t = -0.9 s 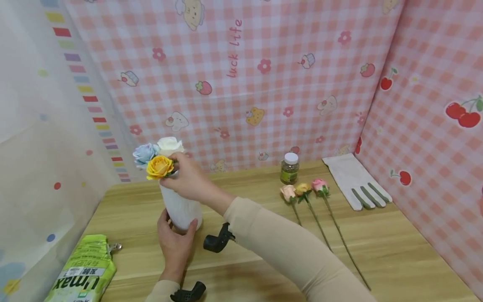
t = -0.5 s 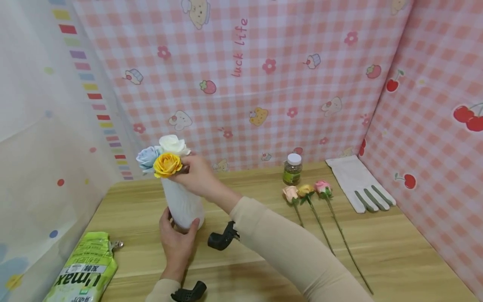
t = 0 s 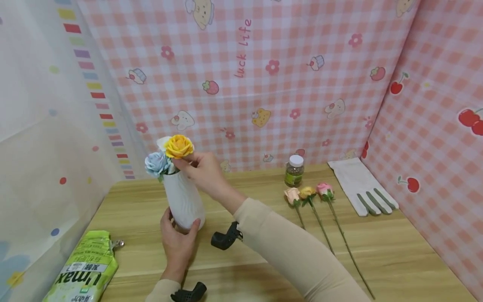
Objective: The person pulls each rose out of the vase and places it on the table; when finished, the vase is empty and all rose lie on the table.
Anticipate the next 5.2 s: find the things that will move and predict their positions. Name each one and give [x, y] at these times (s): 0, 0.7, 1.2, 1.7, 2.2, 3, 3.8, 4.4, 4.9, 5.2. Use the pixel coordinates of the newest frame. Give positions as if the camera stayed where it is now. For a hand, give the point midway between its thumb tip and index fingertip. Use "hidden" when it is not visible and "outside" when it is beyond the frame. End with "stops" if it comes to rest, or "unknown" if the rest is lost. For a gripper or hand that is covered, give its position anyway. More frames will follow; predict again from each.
yellow rose: [179, 147] [177, 151] [200, 135] [276, 127] [318, 154] [282, 173] [276, 190] [275, 194] stops
right hand: [176, 163] [178, 167] [192, 151] [250, 137] [295, 167] [280, 188] [275, 207] stops

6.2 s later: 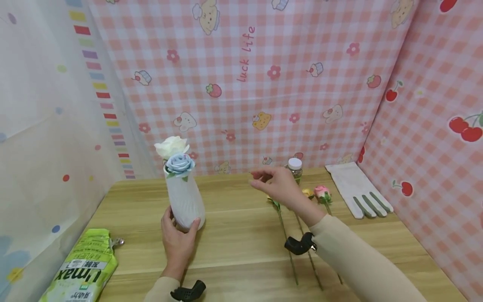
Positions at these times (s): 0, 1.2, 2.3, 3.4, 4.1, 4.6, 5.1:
light blue rose: [180, 164] [175, 164] [182, 145] [181, 149] [184, 145] [182, 149] [182, 150]
right hand: [248, 177] [174, 167] [174, 150] [185, 161] [182, 157] [181, 165] [181, 163]

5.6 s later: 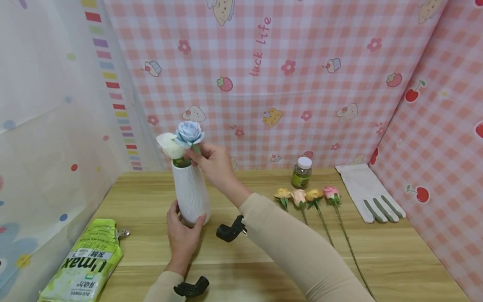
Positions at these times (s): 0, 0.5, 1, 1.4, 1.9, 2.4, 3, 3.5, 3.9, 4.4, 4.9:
light blue rose: [189, 133] [199, 131] [209, 121] [249, 113] [327, 133] [316, 153] [276, 172] [267, 189] [270, 192] [271, 196] [271, 197]
right hand: [188, 153] [194, 151] [200, 142] [227, 130] [294, 140] [299, 170] [273, 190] [263, 205] [265, 208] stops

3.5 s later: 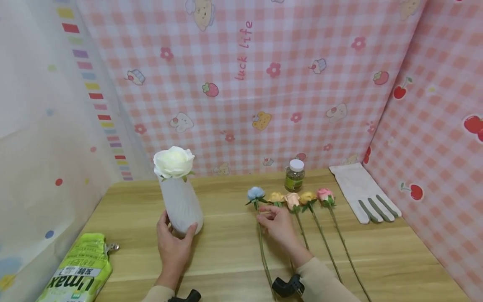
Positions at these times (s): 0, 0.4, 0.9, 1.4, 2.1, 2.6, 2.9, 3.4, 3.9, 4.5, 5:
white rose: [174, 162] [174, 162] [174, 162] [174, 162] [174, 162] [174, 162] [174, 162] [174, 162] [169, 166] [172, 149] [186, 133]
right hand: [255, 210] [258, 213] [258, 215] [258, 216] [268, 199] [278, 185] [253, 181] [194, 172] [172, 174] [177, 158] [178, 156]

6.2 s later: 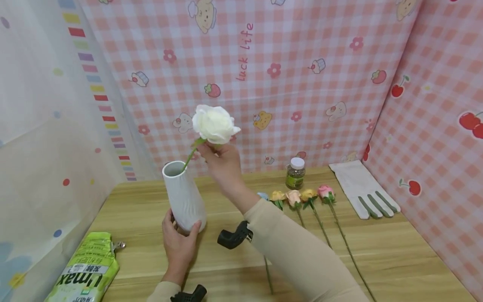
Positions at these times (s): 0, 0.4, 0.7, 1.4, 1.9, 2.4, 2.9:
white rose: [214, 124] [276, 117] [333, 124] [264, 158] [240, 176] [238, 189] hidden
right hand: [199, 145] [244, 131] [289, 133] [266, 181] [241, 200] [239, 212] unknown

